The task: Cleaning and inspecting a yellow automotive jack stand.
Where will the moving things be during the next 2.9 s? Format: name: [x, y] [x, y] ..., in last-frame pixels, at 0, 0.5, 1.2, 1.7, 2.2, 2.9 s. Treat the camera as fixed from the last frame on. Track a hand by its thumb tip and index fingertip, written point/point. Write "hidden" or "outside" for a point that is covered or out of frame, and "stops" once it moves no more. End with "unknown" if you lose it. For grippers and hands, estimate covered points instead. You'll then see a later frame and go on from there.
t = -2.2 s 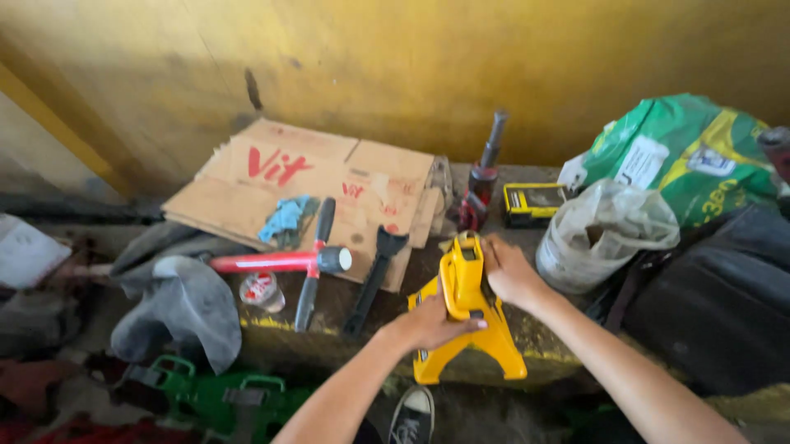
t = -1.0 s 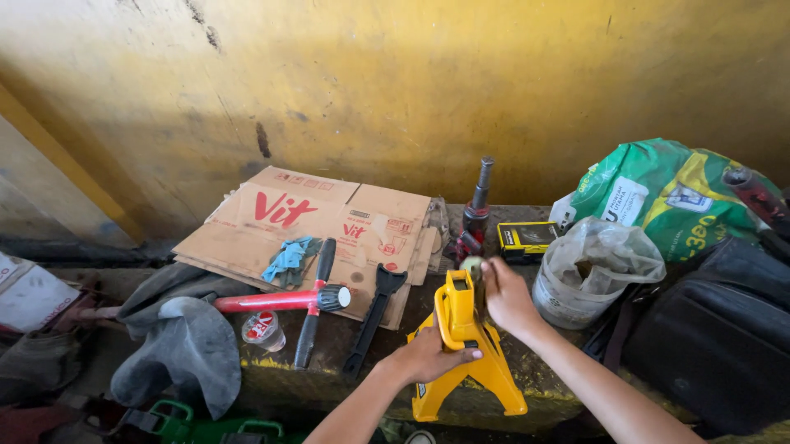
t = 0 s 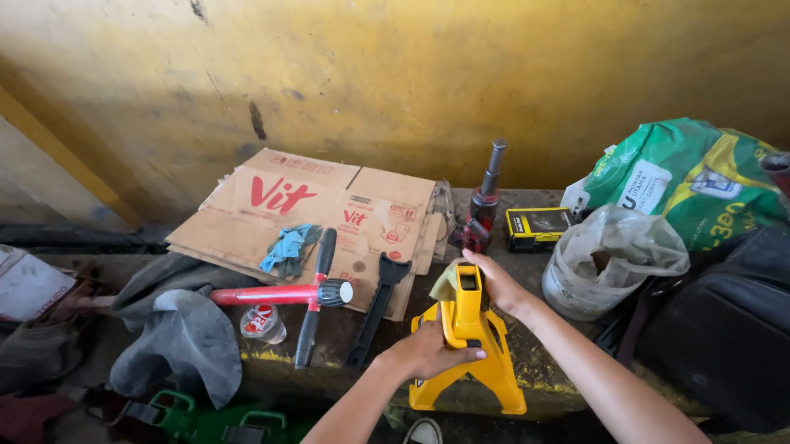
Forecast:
yellow jack stand base: [468, 342] [461, 337] [460, 333] [469, 322] stops
olive green rag: [444, 285] [447, 264] [449, 271] [450, 276] [464, 260] [450, 282]
left hand: [483, 356]/[472, 327] [476, 355]/[470, 323] [465, 359]/[456, 317] [486, 355]/[450, 295] [474, 329]/[439, 279] [456, 286]/[460, 295]
right hand: [468, 251]/[452, 271] [477, 264]/[460, 271] [480, 289]/[468, 283] [478, 279]/[464, 268] [480, 269]/[481, 249] [459, 280]/[462, 250]

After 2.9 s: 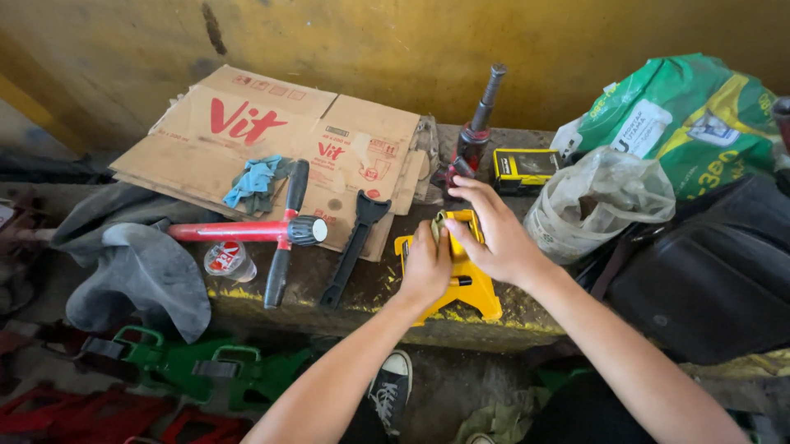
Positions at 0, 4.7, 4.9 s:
yellow jack stand base: [454, 268] [486, 253] [486, 253]
olive green rag: [438, 227] [450, 275] [445, 276]
left hand: [444, 232]/[447, 241] [420, 266]/[423, 234] [401, 271]/[412, 245]

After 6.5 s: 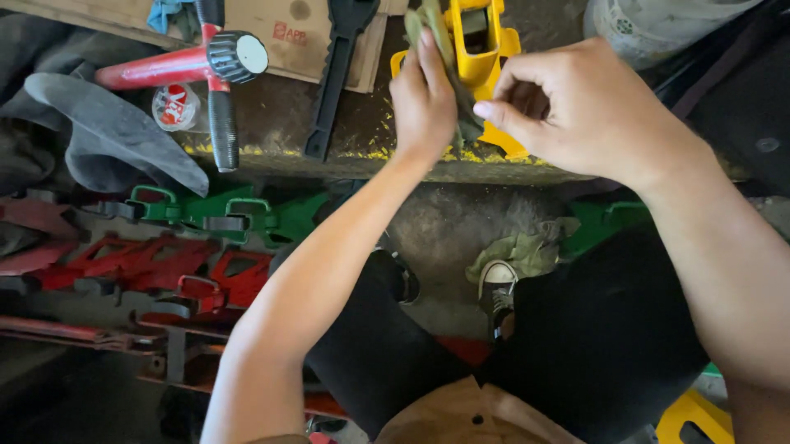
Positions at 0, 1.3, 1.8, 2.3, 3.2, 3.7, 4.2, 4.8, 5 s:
black ratchet bar with saddle: [337, 64] [352, 29] [370, 17] [519, 39] [545, 34] [341, 20] [275, 43] [746, 70] outside
olive green rag: [444, 62] [564, 20] outside [470, 84] [708, 12] [428, 175] [606, 58] stops
left hand: [435, 45]/[442, 57] [358, 72]/[322, 46] [363, 17]/[367, 22] [458, 112]/[474, 75] [464, 102]/[478, 98] outside outside/[292, 22] [620, 178]/[587, 96] [503, 32]/[453, 19]
right hand: [485, 111]/[502, 104] [580, 15]/outside [586, 0]/outside [496, 81]/[483, 73] outside [432, 197]/[433, 180] [559, 74]/outside [720, 30]/[691, 3] outside

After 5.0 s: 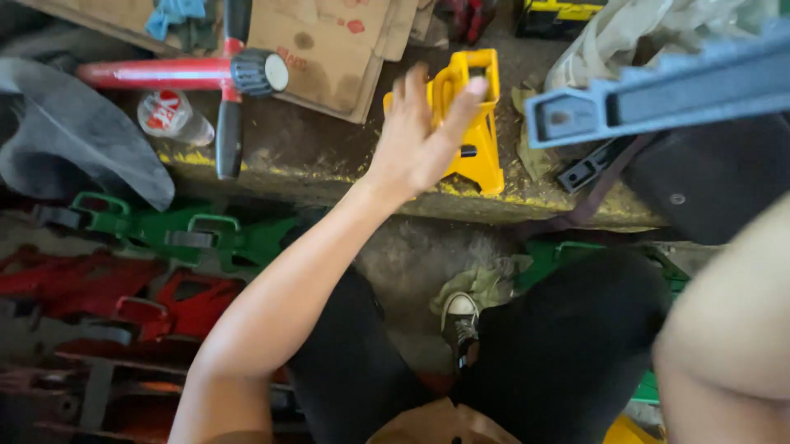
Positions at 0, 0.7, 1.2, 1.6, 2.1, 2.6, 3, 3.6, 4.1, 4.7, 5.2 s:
yellow jack stand base: [459, 123] [468, 125] [462, 125] [460, 130] [449, 130] [448, 129] [452, 131] [439, 128] [450, 127] [441, 123] [456, 131]
black ratchet bar with saddle: [697, 89] outside outside outside outside [465, 29] [464, 40] [441, 31] [467, 27] [473, 42] [448, 51]
left hand: [475, 92]/[431, 76] [437, 59]/[437, 67] [443, 69]/[435, 61] [446, 74]/[437, 59] [432, 80]/[434, 63] [406, 54]/[431, 51] [417, 63]/[427, 60] [406, 23]/[419, 36] [438, 66]/[431, 66] [443, 101]/[437, 101] [443, 117]/[434, 105]
right hand: outside/[789, 15] outside outside outside [410, 48]/outside [413, 82]/outside [418, 100]/[446, 35] [407, 80]/[446, 33] [466, 104]/[462, 43] [475, 66]/[475, 40] [547, 61]/[541, 60]

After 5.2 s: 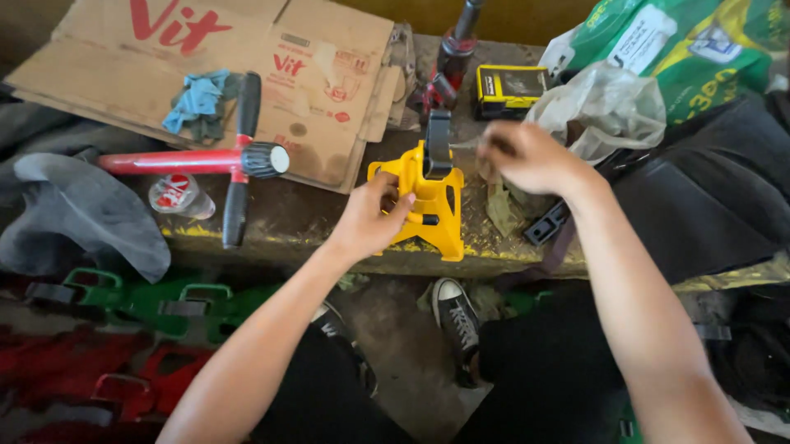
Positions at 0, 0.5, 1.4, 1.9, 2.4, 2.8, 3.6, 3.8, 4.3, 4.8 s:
yellow jack stand base: [423, 203] [403, 193] stops
olive green rag: [506, 205] [500, 196] [491, 185] [448, 146] [434, 180] [439, 179] [454, 175] [457, 180] [462, 192] [475, 212]
metal locking pin on chain: [485, 148] [440, 196] [453, 209] [452, 211] [454, 213] [458, 213] [458, 207] [455, 207] [462, 217] [457, 218]
left hand: [411, 194]/[404, 186] [383, 167]/[365, 155] [457, 214]/[466, 228] [459, 220]/[463, 231] [465, 222]/[467, 227] [468, 226]/[467, 232] [465, 217]/[470, 225] [468, 218]/[472, 221] [478, 236]/[482, 229] [472, 234]/[474, 233]
right hand: [485, 145]/[482, 144] [443, 211]/[444, 208] [484, 173]/[464, 153] [459, 149]/[458, 138] [428, 175]/[433, 168] [433, 179]/[436, 192] [470, 186]/[470, 182] [475, 187]/[479, 183] [459, 197]/[489, 210] [453, 204]/[488, 218]

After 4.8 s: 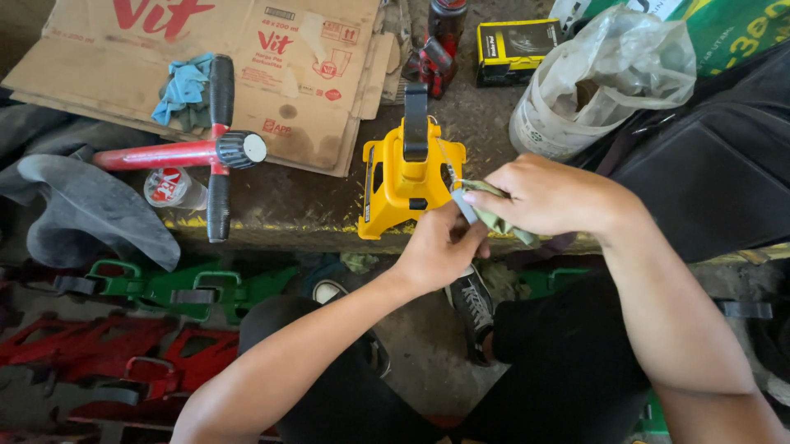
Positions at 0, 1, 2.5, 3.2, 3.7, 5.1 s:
olive green rag: [496, 212] [471, 194] [481, 154] [476, 155] [475, 174] [480, 168]
metal locking pin on chain: [465, 206] hidden hidden [474, 195] hidden [473, 192]
left hand: [482, 224]/[484, 223] [476, 223]/[472, 238] [448, 183]/[450, 165] [481, 209]/[469, 198] [474, 206]/[469, 194] [482, 212]/[485, 210]
right hand: [464, 192]/[501, 209] [449, 195]/[490, 193] [473, 177]/[466, 140] [473, 175]/[468, 151] [486, 205]/[481, 176] [467, 176]/[476, 185]

